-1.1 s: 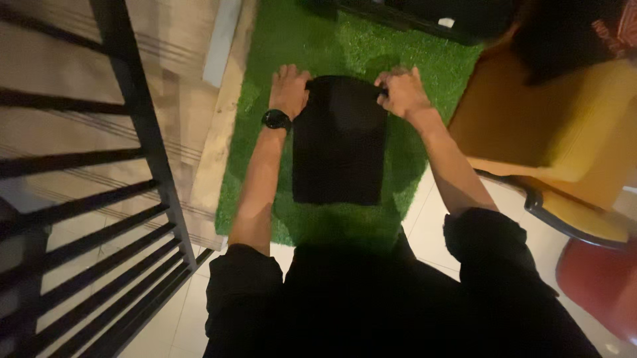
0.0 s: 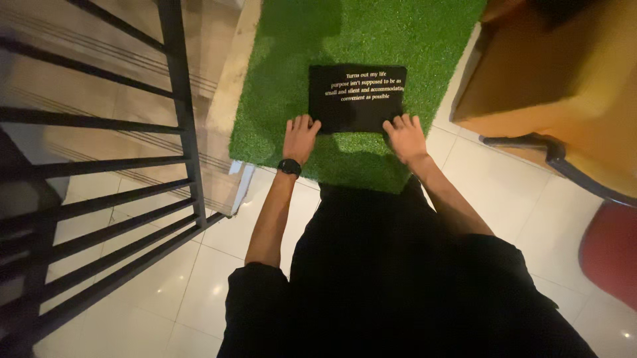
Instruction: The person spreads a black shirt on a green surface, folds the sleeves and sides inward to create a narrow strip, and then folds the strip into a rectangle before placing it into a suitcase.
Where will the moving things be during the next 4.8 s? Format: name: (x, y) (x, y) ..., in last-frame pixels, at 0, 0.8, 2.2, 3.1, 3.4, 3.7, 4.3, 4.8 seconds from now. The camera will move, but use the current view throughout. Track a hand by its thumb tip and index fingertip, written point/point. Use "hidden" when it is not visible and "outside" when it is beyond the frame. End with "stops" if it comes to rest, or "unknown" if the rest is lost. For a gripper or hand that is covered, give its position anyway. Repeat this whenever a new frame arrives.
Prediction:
black T-shirt with white text: (356, 98) (354, 100) (354, 100) (354, 101) (356, 103) (352, 98) (344, 97) (368, 39)
left hand: (312, 132)/(317, 124) (356, 94)/(353, 68) (340, 107)/(330, 82) (325, 136)/(309, 117) (335, 141)/(317, 129) (338, 123)/(330, 123) (316, 146)/(321, 105) (334, 91)/(349, 45)
right hand: (399, 141)/(389, 124) (357, 99)/(360, 71) (354, 110)/(360, 81) (368, 90)/(369, 62) (373, 97)/(369, 71) (369, 97)/(355, 88) (369, 99)/(344, 76) outside/(409, 13)

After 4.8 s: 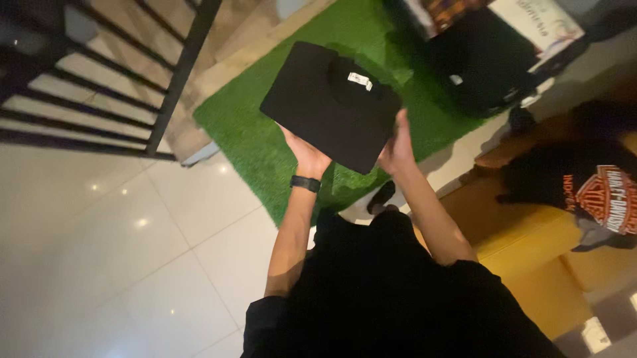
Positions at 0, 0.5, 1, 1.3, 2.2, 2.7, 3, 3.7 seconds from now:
black T-shirt with white text: (332, 105) (435, 73) (500, 61) (508, 35) (508, 38) (499, 48) (509, 40) (526, 29)
left hand: (276, 120)/(311, 98) (378, 29)/(395, 40) (484, 13)/(466, 8) outside/(481, 1) outside (507, 3)/outside outside (527, 26)/(557, 8)
right hand: (408, 109)/(376, 110) (488, 86)/(490, 73) (558, 79)/(552, 72) (570, 45)/(556, 46) (562, 41)/(561, 39) (546, 61)/(558, 51) (563, 42)/(588, 39) (529, 29)/(562, 9)

